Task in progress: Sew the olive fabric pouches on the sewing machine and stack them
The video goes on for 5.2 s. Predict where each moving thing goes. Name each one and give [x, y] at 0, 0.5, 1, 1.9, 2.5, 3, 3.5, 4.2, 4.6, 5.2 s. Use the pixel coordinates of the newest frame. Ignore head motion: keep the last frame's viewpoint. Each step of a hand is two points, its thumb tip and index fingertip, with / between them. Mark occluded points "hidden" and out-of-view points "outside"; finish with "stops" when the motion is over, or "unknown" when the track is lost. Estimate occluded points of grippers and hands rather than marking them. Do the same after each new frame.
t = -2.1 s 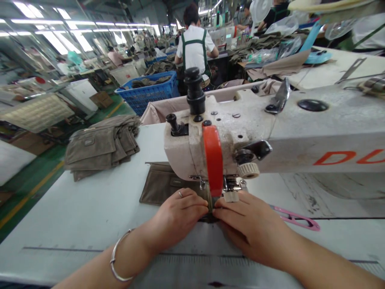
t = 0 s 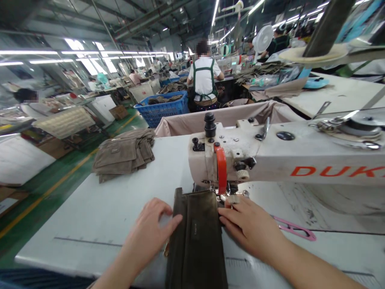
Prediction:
olive fabric pouch: [196, 239] [194, 239] [200, 237] [198, 239] [196, 232] [196, 208] [195, 190] [188, 172] [186, 170] [178, 203]
left hand: [180, 214]/[174, 212] [169, 229]/[174, 220] outside outside outside [216, 256]/[220, 256] [213, 220]/[218, 223] [209, 193]/[214, 195] [210, 192]/[213, 196] [209, 251]/[209, 215]
right hand: [226, 217]/[219, 214] [217, 250]/[219, 247] outside outside unknown

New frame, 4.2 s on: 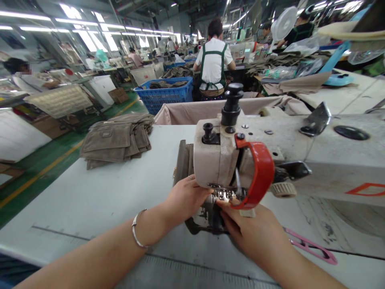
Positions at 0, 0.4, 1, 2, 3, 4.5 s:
olive fabric pouch: [188, 167] [185, 165] [173, 201] [179, 205] [180, 187] [181, 180]
left hand: [209, 193]/[215, 194] [210, 192]/[214, 197] [205, 260]/[208, 219] [215, 237]/[223, 227] [213, 215]/[218, 210] [214, 196]/[215, 198]
right hand: [228, 211]/[218, 203] [226, 212]/[219, 204] [228, 220]/[219, 218] [232, 224]/[217, 218] [230, 214]/[230, 215] [228, 203]/[222, 204]

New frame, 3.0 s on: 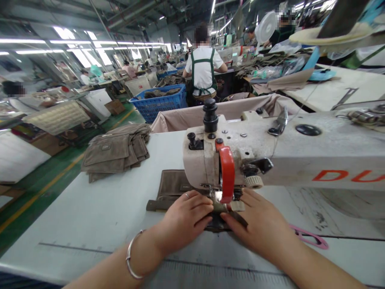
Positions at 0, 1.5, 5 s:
olive fabric pouch: [107, 151] [107, 151] [86, 141]
left hand: [212, 214]/[216, 209] [212, 197]/[214, 198] [106, 148]/[105, 143]
right hand: [228, 212]/[229, 213] [226, 202]/[221, 204] unknown

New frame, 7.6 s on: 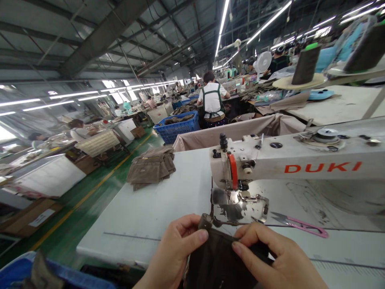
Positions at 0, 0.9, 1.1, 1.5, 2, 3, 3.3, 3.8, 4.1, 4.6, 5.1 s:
olive fabric pouch: [218, 258] [196, 210] [202, 205] [203, 209] [204, 209] [206, 206] [206, 205] [204, 202] [204, 196] stops
left hand: [210, 233]/[209, 227] [220, 193]/[221, 190] [222, 189]/[225, 189] [227, 209]/[234, 202] [226, 208]/[234, 202] [224, 222]/[235, 211] [223, 219]/[235, 209] [229, 216]/[238, 211] [230, 215]/[235, 209] [229, 215]/[234, 213] [227, 208]/[232, 207]
right hand: [237, 244]/[242, 256] [226, 216]/[222, 217] [236, 212]/[229, 211] [239, 221]/[230, 216] [240, 222]/[231, 219] [253, 203]/[249, 202] [244, 223]/[239, 227] [241, 231]/[234, 232] [241, 226]/[231, 224] [245, 224]/[242, 227] [247, 220]/[236, 218]

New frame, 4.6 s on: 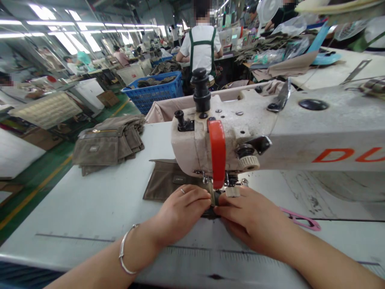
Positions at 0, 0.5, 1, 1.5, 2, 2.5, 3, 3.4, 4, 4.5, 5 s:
olive fabric pouch: [176, 183] [176, 182] [176, 183] [177, 181] [176, 181] [174, 176] [176, 167] [175, 169] [180, 226] [185, 223] [192, 220]
left hand: [206, 207]/[213, 204] [204, 200]/[211, 198] [209, 205]/[215, 205] [204, 208]/[213, 206] [205, 204]/[212, 205] [206, 202]/[213, 202] [205, 185]/[211, 185] [203, 181]/[207, 183] [201, 201]/[212, 200] [175, 202]/[167, 193] [164, 211]/[187, 259]
right hand: [225, 216]/[220, 219] [227, 213]/[213, 211] [228, 213]/[216, 215] [227, 214]/[214, 212] [227, 215]/[211, 210] [225, 211]/[210, 203] [223, 199]/[213, 189] [223, 200]/[215, 194] [223, 209]/[208, 201] [224, 207]/[211, 199] [216, 212]/[212, 208]

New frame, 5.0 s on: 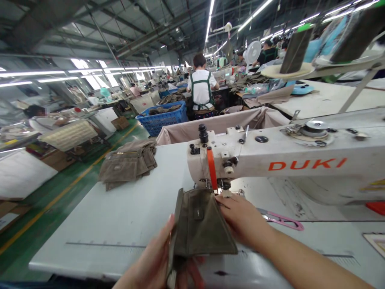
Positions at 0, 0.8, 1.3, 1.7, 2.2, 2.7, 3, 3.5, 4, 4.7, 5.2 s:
olive fabric pouch: [200, 225] [197, 229] [200, 221] [201, 221] [199, 222] [198, 222] [197, 221] [195, 212] [196, 197] [191, 180] [187, 175]
left hand: [177, 216]/[197, 259] [200, 267]/[220, 242] [212, 259]/[221, 253] [213, 255]/[219, 256] [221, 267]/[226, 265] [214, 266]/[226, 261] [214, 266]/[226, 263] [213, 254]/[221, 254] [212, 228]/[218, 228] [210, 201]/[215, 202] [209, 192]/[213, 195]
right hand: [220, 219]/[216, 215] [229, 268]/[224, 272] [235, 270]/[226, 268] [245, 268]/[235, 270] [237, 275]/[232, 277] [235, 275]/[229, 280] [236, 276]/[227, 277] [231, 262]/[218, 253] [229, 239]/[215, 232] [224, 221]/[218, 217] [225, 216]/[217, 214]

